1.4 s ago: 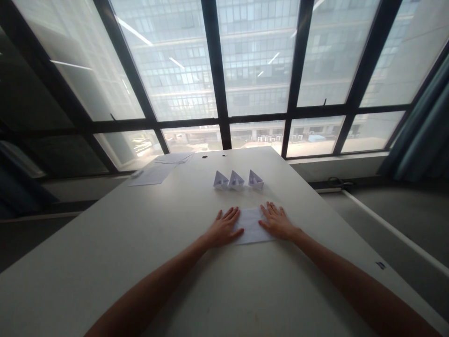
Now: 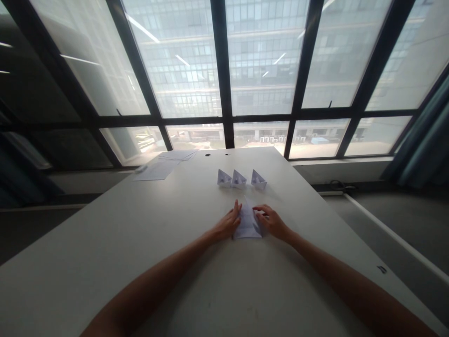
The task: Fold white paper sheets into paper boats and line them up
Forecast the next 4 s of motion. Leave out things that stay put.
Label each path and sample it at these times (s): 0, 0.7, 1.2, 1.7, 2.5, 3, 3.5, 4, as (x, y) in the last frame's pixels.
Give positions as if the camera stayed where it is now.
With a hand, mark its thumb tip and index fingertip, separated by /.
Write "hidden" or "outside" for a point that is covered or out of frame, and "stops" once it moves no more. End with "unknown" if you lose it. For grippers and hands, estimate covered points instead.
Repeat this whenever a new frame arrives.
white paper sheet: (248, 222) (249, 227) (250, 227) (251, 227) (250, 229) (249, 229) (250, 231) (246, 229)
left hand: (240, 217)/(238, 199) (251, 233)/(251, 214) unknown
right hand: (258, 214)/(253, 211) (252, 228)/(250, 211) (255, 230)/(251, 211) (255, 235)/(250, 213) unknown

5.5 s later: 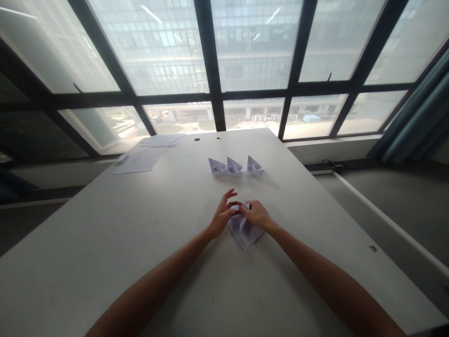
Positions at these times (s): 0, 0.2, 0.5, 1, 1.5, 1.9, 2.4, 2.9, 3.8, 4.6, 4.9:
white paper sheet: (245, 227) (246, 226) (249, 219) (247, 217) (244, 218) (247, 218) (243, 218) (246, 218) (239, 215) (244, 217) (245, 217)
left hand: (235, 210)/(234, 190) (237, 211)/(241, 199) (242, 217)/(245, 207) (243, 221)/(242, 203) (242, 217)/(242, 203) (243, 219)/(242, 202) (243, 219)/(241, 202) (243, 218)/(241, 201) (234, 211)/(229, 198) (244, 221)/(246, 210) (243, 220)/(245, 206)
right hand: (239, 207)/(242, 213) (246, 202)/(248, 207) (257, 202)/(260, 205) (258, 200)/(258, 203) (246, 215)/(245, 217) (248, 196)/(243, 197) (247, 221)/(242, 207) (259, 223)/(256, 209) (249, 218)/(248, 203) stops

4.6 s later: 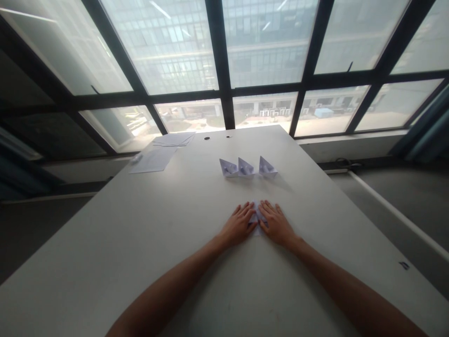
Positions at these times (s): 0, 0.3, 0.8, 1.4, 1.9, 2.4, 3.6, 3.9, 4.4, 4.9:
left hand: (257, 223)/(259, 212) (256, 222)/(257, 208) (251, 219)/(258, 209) (258, 225)/(260, 213) (258, 225)/(260, 212) (255, 246)/(259, 215) (246, 224)/(250, 221) (241, 219)/(246, 212) (251, 235)/(259, 221) (241, 220)/(243, 207)
right hand: (261, 220)/(258, 206) (261, 220)/(258, 205) (261, 220)/(258, 206) (263, 203)/(257, 208) (261, 193)/(255, 192) (267, 221)/(256, 207) (263, 220)/(260, 222) (267, 217)/(263, 215) (265, 219)/(262, 215) (264, 221)/(265, 210)

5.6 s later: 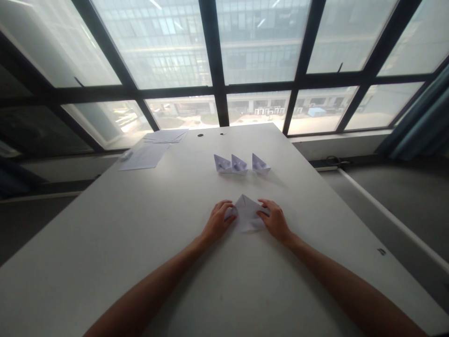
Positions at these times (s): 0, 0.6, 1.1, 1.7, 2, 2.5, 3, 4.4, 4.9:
left hand: (234, 215)/(234, 208) (231, 212)/(233, 215) (230, 210)/(233, 203) (245, 231)/(248, 211) (246, 231)/(242, 207) (242, 222)/(237, 204) (234, 217)/(239, 205) (239, 215)/(235, 196) (243, 218)/(244, 207)
right hand: (259, 211)/(258, 203) (261, 212)/(257, 213) (260, 210)/(255, 205) (253, 216)/(249, 207) (241, 233)/(242, 211) (250, 224)/(250, 208) (250, 218)/(251, 207) (260, 218)/(248, 206) (249, 223)/(244, 218)

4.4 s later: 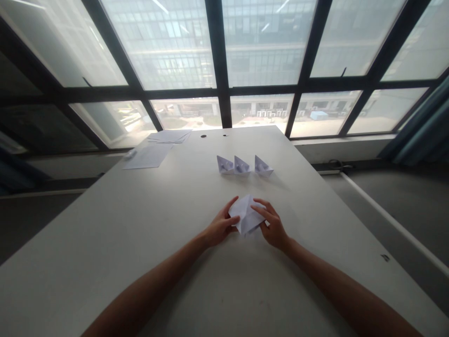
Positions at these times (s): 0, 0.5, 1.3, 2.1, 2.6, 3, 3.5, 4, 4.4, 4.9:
white paper sheet: (246, 214) (245, 214) (246, 216) (244, 213) (248, 223) (244, 225) (245, 227) (254, 221) (250, 224) (258, 224)
left hand: (241, 217)/(237, 198) (244, 220)/(245, 209) (245, 221)/(242, 200) (239, 214)/(235, 200) (237, 211)/(237, 200) (234, 207)/(241, 204) (245, 214)/(245, 213) (258, 211)/(255, 208) (254, 210)/(254, 205) (260, 213)/(259, 211)
right hand: (262, 220)/(250, 208) (251, 225)/(246, 219) (249, 223)/(249, 216) (256, 216)/(255, 216) (262, 217)/(257, 217) (263, 220)/(250, 216) (251, 220)/(249, 211) (261, 208)/(258, 209) (253, 218)/(249, 212) (261, 213)/(261, 208)

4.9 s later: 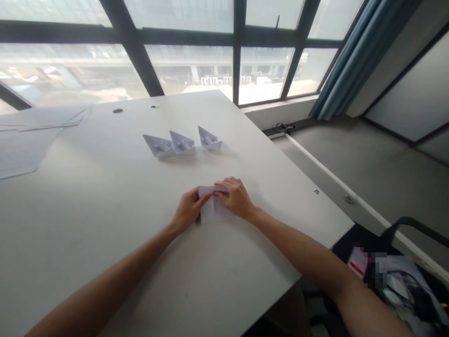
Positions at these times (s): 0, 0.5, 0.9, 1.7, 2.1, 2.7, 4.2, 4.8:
white paper sheet: (213, 206) (214, 204) (213, 205) (213, 194) (213, 195) (214, 196) (214, 199) (210, 199)
left hand: (212, 194)/(213, 192) (210, 192)/(214, 193) (210, 192)/(214, 196) (207, 209)/(215, 196) (211, 212)/(218, 195) (210, 210)/(215, 195) (204, 198)/(204, 189) (201, 195)/(202, 191)
right hand: (214, 193)/(213, 188) (219, 193)/(217, 190) (217, 194)/(218, 195) (225, 192)/(219, 196) (224, 197)/(218, 197) (221, 208)/(215, 198) (219, 195)/(217, 186) (217, 191)/(222, 192)

